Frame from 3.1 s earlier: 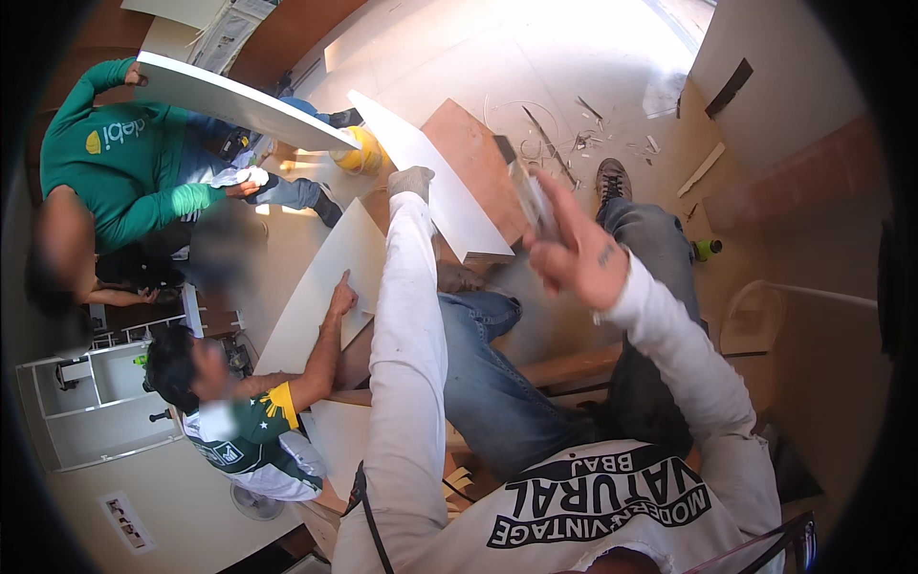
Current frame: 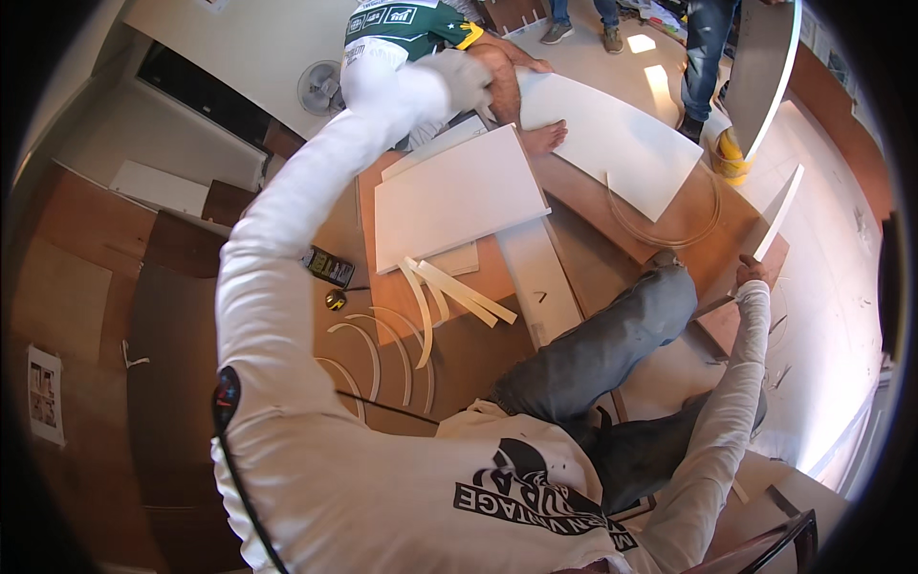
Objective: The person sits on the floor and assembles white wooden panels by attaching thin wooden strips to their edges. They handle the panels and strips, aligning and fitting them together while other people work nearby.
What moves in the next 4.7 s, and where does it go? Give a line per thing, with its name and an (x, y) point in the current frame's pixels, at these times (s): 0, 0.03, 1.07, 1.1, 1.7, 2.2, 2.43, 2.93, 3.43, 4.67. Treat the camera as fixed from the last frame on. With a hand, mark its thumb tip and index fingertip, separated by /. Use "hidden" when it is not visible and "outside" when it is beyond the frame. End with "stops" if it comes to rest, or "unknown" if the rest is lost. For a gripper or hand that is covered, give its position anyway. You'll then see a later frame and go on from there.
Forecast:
white wooden panel: (767, 230) (766, 231) (763, 229) (769, 230) (757, 233) (753, 240) (759, 237) (761, 237) (756, 235) (790, 244)
thin cream edging strip: (459, 293) (459, 293) (459, 293) (459, 293) (445, 207) (454, 221) (449, 214) (461, 190) (445, 202) (426, 201)
thin cream edging strip: (470, 293) (470, 293) (470, 293) (470, 293) (465, 225) (452, 238) (469, 223) (468, 176) (437, 195) (406, 195)
left hand: (489, 108)/(480, 100) (465, 118)/(454, 112) (425, 256)/(424, 258) (428, 251)/(428, 253) (400, 210)/(402, 209) (447, 220)/(435, 220) (486, 239)/(472, 233) (460, 207)/(457, 211) (455, 210)/(449, 219) (428, 206)/(425, 215)
right hand: (742, 267)/(739, 256) (743, 268)/(741, 257) (739, 273)/(736, 260) (744, 273)/(742, 259) (740, 273)/(740, 257) (743, 277)/(743, 258) (751, 277)/(761, 243) (747, 273)/(745, 259) (740, 284)/(737, 271) (779, 275)/(778, 259)

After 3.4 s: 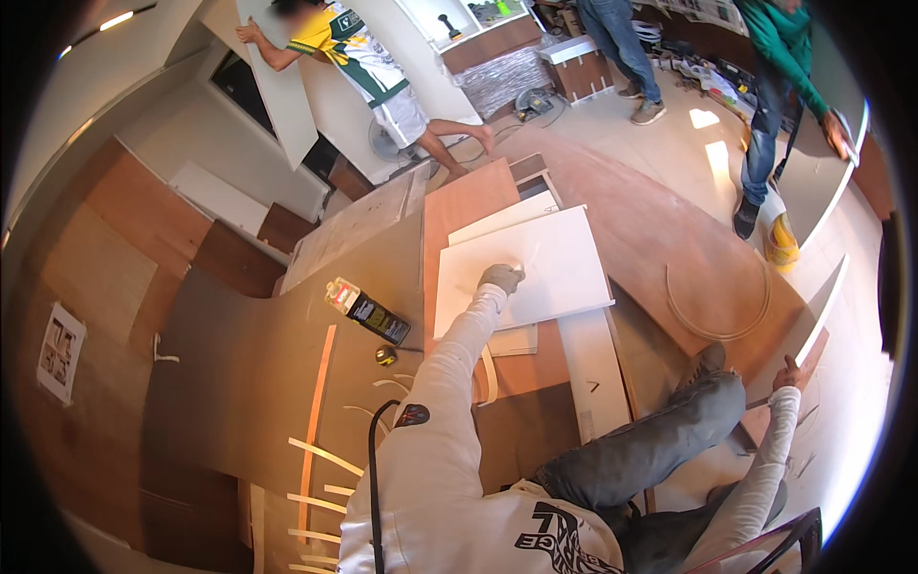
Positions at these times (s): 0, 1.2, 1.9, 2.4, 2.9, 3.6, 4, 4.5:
white wooden panel: (806, 324) (836, 332) (812, 335) (802, 341) (787, 350) (817, 323) (799, 364) (799, 364)
thin cream edging strip: (516, 267) (501, 267) (450, 291) (605, 321) (684, 343) (718, 366) (686, 368) (833, 458)
thin cream edging strip: (519, 271) (502, 268) (472, 313) (621, 349) (692, 384) (715, 419) (716, 385) (657, 308)
left hand: (522, 274)/(515, 281) (498, 268)/(493, 276) (472, 315)/(459, 320) (577, 345)/(572, 353) (644, 380)/(618, 386) (675, 425)/(662, 421) (668, 392)/(678, 386) (628, 323)/(633, 309)
right hand: (784, 373)/(783, 359) (821, 364)/(823, 347) (792, 373)/(793, 358) (791, 372)/(816, 350) (748, 393)/(755, 399) (774, 378)/(793, 356) (705, 430)/(733, 394) (830, 472)/(829, 434)

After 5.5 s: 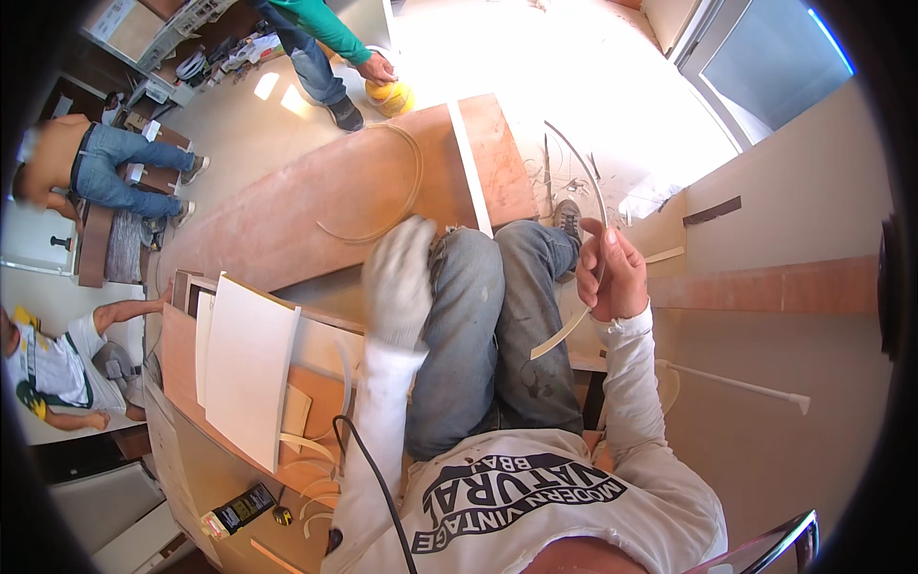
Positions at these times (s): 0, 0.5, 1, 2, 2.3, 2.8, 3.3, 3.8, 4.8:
white wooden panel: (470, 168) (475, 180) (481, 166) (466, 128) (462, 126) (468, 109) (467, 95) (497, 109) (437, 35)
thin cream edging strip: (602, 244) (653, 268) (533, 232) (548, 186) (581, 143) (574, 73) (550, 46) (588, 85) (600, 128)
left hand: (416, 259)/(420, 229) (472, 202)/(483, 200) (485, 224)/(487, 227) (497, 153)/(518, 148) (524, 135)/(532, 115) (528, 95)/(520, 82) (522, 71)/(508, 60) (427, 114)/(419, 121) (405, 37)/(387, 27)
right hand: (612, 230)/(584, 224) (643, 254)/(628, 241) (525, 255)/(524, 255) (560, 167)/(550, 170) (579, 119)/(579, 126) (557, 43)/(563, 59) (528, 31)/(547, 37) (580, 85)/(578, 95) (594, 121)/(584, 117)

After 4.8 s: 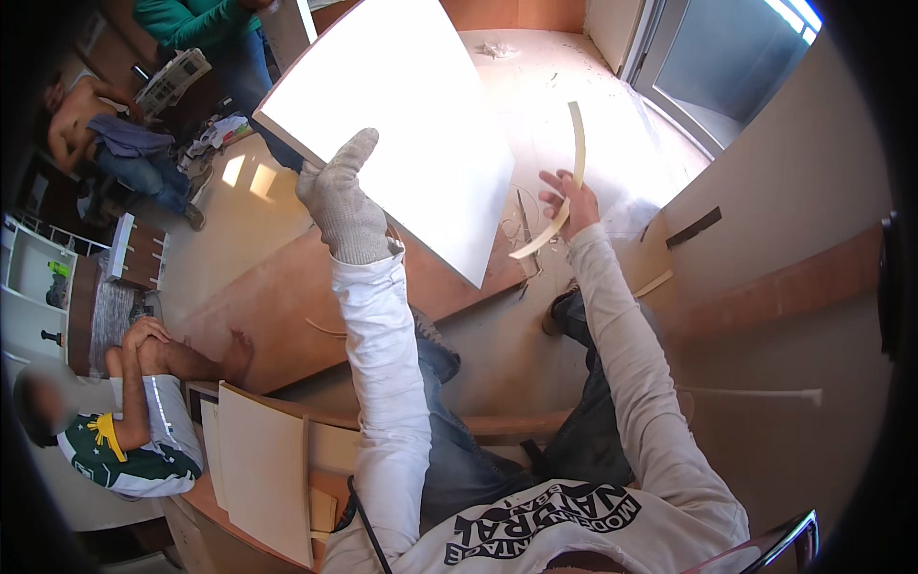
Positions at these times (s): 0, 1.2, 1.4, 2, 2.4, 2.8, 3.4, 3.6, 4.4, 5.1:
white wooden panel: (402, 129) (460, 205) (466, 233) (457, 240) (460, 252) (444, 258) (440, 261) (445, 260) (461, 245) (465, 238)
thin cream edging strip: (577, 184) (569, 193) (575, 206) (563, 217) (502, 207) (379, 196) (386, 211) (391, 208) (440, 192) (452, 190)
left hand: (367, 138)/(346, 126) (398, 238)/(386, 209) (405, 252)/(392, 224) (363, 233)/(356, 213) (340, 236)/(347, 227) (370, 242)/(350, 214) (365, 240)/(353, 212) (362, 236)/(352, 212) (346, 241)/(343, 220) (338, 245)/(336, 222)
right hand: (570, 179)/(559, 175) (570, 182)/(556, 173) (570, 195)/(557, 188) (559, 202)/(550, 195) (605, 167)/(593, 153) (427, 198)/(421, 175) (438, 196)/(426, 184) (441, 192)/(430, 180) (547, 160)/(539, 154) (560, 162)/(547, 139)

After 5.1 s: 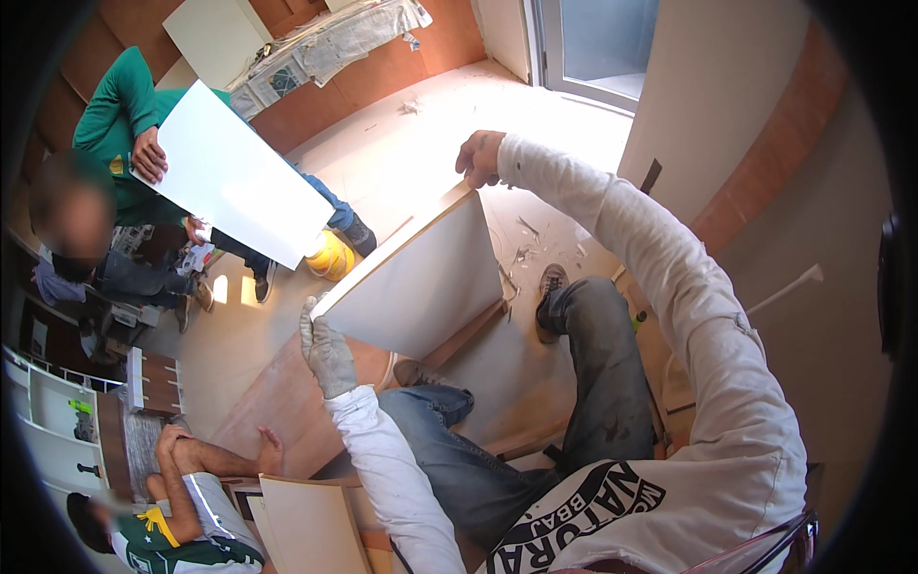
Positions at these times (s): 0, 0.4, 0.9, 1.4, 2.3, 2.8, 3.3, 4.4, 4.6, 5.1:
white wooden panel: (423, 280) (424, 282) (424, 282) (421, 281) (413, 292) (404, 306) (403, 316) (429, 281) stops
thin cream edging strip: (394, 244) (396, 245) (395, 244) (394, 247) (385, 250) (360, 271) (373, 264) (406, 237) (407, 240) (400, 241)
left hand: (320, 318)/(313, 300) (319, 316)/(310, 299) (319, 316)/(310, 298) (319, 314)/(313, 298) (326, 307)/(318, 292) (334, 306)/(324, 291) (338, 306)/(328, 289) (324, 297)/(325, 298) stops
right hand: (474, 185)/(459, 171) (475, 184)/(462, 170) (479, 185)/(466, 173) (475, 186)/(475, 177) (459, 196)/(442, 186) (366, 283)/(355, 266) (359, 287)/(351, 278) (371, 296)/(351, 263) (394, 280)/(375, 245) (478, 224)/(495, 176)

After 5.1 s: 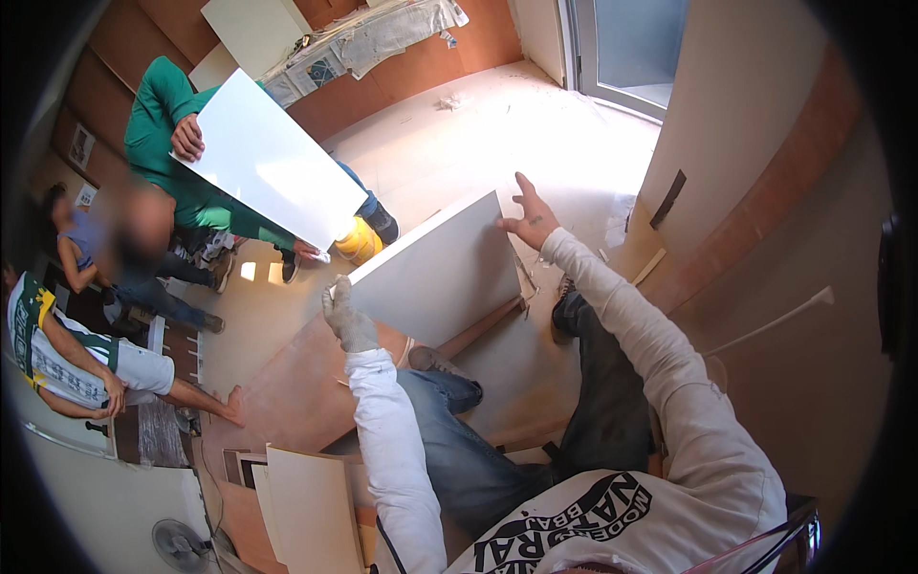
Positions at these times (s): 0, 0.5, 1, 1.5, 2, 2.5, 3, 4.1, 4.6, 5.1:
white wooden panel: (445, 277) (441, 284) (417, 294) (432, 290) (446, 284) (433, 290) (448, 285) (455, 282) (461, 274) (443, 273)
thin cream edging strip: (422, 232) (433, 236) (405, 258) (417, 253) (422, 245) (397, 257) (409, 258) (415, 246) (412, 251) (428, 233)
left hand: (339, 279)/(339, 280) (408, 245)/(399, 255) (510, 186)/(489, 182) (331, 342)/(309, 345) (371, 244)/(335, 232) (468, 190)/(451, 174) (457, 199)/(417, 183) (437, 204)/(414, 210) (365, 253)/(343, 253) (382, 299)/(365, 296)
right hand: (496, 221)/(516, 177) (464, 251)/(481, 220) (468, 242)/(475, 216) (476, 240)/(489, 215) (479, 243)/(493, 217) (465, 248)/(484, 217) (485, 242)/(496, 219) (490, 230)/(500, 210) (505, 247)/(506, 226) (502, 248)/(504, 235)

